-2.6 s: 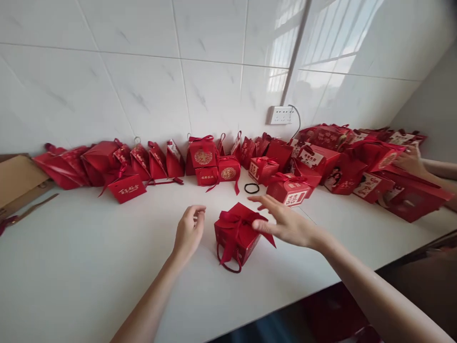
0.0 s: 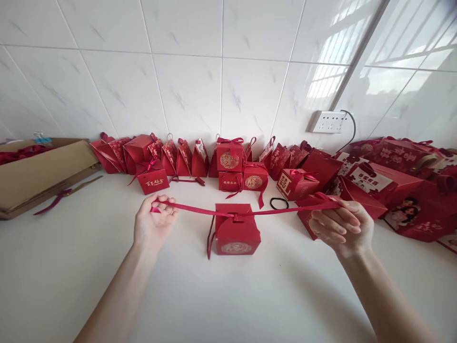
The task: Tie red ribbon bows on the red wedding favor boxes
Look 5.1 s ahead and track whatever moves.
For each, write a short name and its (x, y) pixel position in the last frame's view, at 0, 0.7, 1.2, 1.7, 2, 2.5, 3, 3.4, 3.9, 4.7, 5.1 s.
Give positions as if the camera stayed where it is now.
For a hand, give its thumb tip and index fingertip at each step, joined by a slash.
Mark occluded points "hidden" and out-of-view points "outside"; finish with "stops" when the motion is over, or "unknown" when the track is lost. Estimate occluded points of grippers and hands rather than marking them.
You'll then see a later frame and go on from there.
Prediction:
red favor box with gold emblem, ribbon and cord handle: (236, 231) (238, 222) (239, 258) (240, 254) (249, 244) (247, 248) (250, 247) (249, 247) (248, 248) (249, 250) (246, 252)
left hand: (159, 194)/(152, 207) (157, 193)/(149, 204) (147, 193)/(156, 200) (234, 235)/(237, 224) (235, 238)/(230, 229) (238, 252)/(215, 245) (236, 251)/(216, 259) (230, 235)/(213, 247) (227, 232)/(212, 243) (225, 227)/(214, 242) (232, 231)/(226, 230)
right hand: (337, 205)/(361, 229) (341, 202)/(368, 225) (354, 187)/(355, 225) (256, 268)/(248, 223) (268, 239)/(261, 216) (271, 214)/(281, 236) (267, 235)/(279, 243) (269, 239)/(282, 251) (273, 245)/(284, 250) (271, 236)/(272, 247) (238, 223)/(233, 229)

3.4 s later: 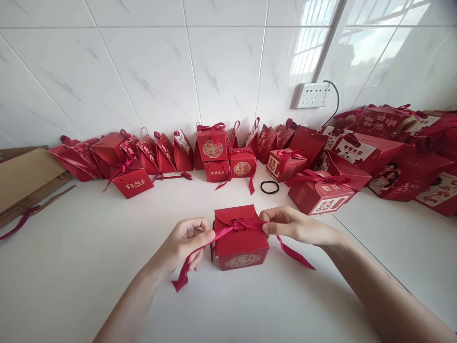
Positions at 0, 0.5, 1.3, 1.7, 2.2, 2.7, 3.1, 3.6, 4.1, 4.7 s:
red favor box with gold emblem, ribbon and cord handle: (241, 237) (241, 238) (240, 242) (238, 244) (238, 249) (242, 252) (242, 254) (239, 254) (240, 253) (244, 251)
left hand: (218, 230)/(202, 245) (215, 226)/(203, 239) (212, 222)/(202, 240) (218, 226)/(214, 225) (207, 229)/(208, 236) (212, 231)/(207, 244) (230, 215)/(223, 225) (220, 214)/(218, 217) (231, 228)/(228, 239) (234, 219)/(237, 240)
right hand: (259, 227)/(274, 236) (264, 232)/(276, 234) (260, 225)/(262, 236) (225, 217)/(221, 223) (230, 221)/(228, 215) (230, 222)/(222, 226) (229, 224)/(224, 233) (229, 225)/(224, 232) (234, 224)/(232, 230) (242, 218)/(246, 219)

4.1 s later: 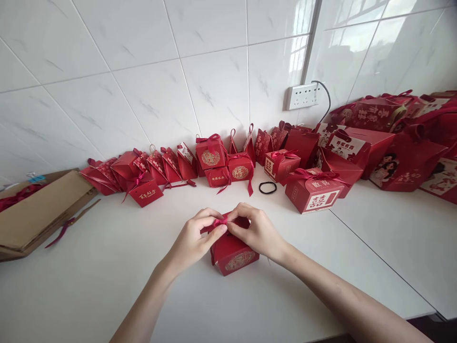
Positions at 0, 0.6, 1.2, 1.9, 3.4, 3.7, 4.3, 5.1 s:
red favor box with gold emblem, ribbon and cord handle: (233, 247) (237, 245) (237, 245) (237, 241) (232, 240) (231, 241) (223, 280) (200, 326)
left hand: (225, 226)/(224, 236) (228, 218)/(231, 236) (225, 215)/(227, 237) (215, 226)/(214, 242) (213, 231)/(204, 248) (210, 236)/(203, 251) (196, 268)/(190, 286) (171, 328)/(198, 324)
right hand: (228, 222)/(227, 227) (235, 217)/(237, 217) (236, 222)/(231, 226) (249, 221)/(238, 225) (240, 229)/(253, 235) (240, 228)/(252, 233) (202, 246)/(217, 244) (211, 243)/(227, 247)

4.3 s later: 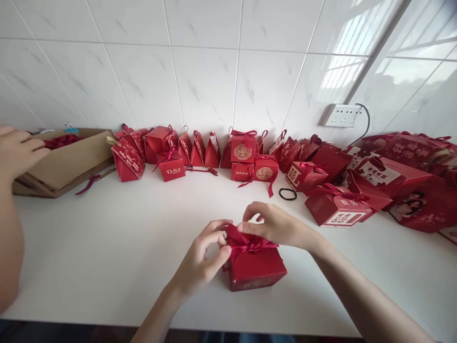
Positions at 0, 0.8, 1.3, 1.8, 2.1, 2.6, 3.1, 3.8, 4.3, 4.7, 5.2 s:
red favor box with gold emblem, ribbon and cord handle: (255, 260) (239, 291) (245, 287) (243, 288) (238, 285) (239, 284) (239, 285) (239, 283) (227, 274) stops
left hand: (229, 244)/(221, 257) (210, 286)/(236, 289) (231, 279)/(245, 278) (230, 276)/(246, 261) (211, 264)/(213, 253) (216, 264)/(200, 292) (211, 263)/(199, 292) (224, 294)/(207, 252) (208, 271)/(213, 255) (214, 280)/(220, 269) (222, 314)/(227, 320)
right hand: (239, 226)/(248, 229) (248, 225)/(256, 234) (261, 246)/(270, 259) (257, 223)/(268, 237) (251, 270)/(281, 292) (256, 269)/(280, 298) (262, 263)/(285, 285) (279, 255)/(258, 248) (263, 286)/(261, 244) (255, 311)/(263, 275) (232, 312)/(246, 235)

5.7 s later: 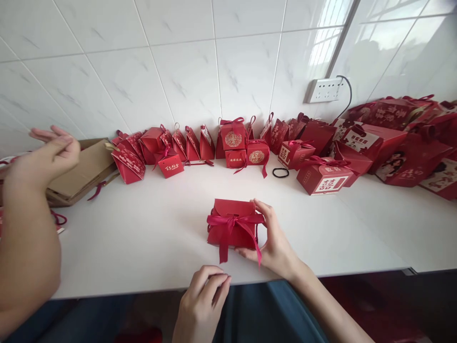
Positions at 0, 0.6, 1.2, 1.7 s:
red favor box with gold emblem, ribbon and cord handle: (233, 225) (248, 224) (365, 245) hidden
left hand: (222, 279)/(227, 282) (227, 219)/(220, 228) (372, 285)/(402, 300) (408, 275)/(420, 270)
right hand: (238, 245)/(253, 200) (253, 244)/(275, 197) (366, 257)/(431, 218) unknown

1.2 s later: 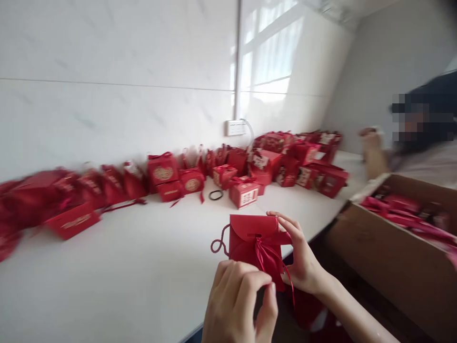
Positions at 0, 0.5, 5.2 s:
red favor box with gold emblem, ribbon and cord handle: (256, 250) (431, 245) hidden
left hand: (261, 282)/(272, 286) (297, 255)/(301, 249) outside
right hand: (265, 256)/(277, 217) (439, 277)/outside unknown

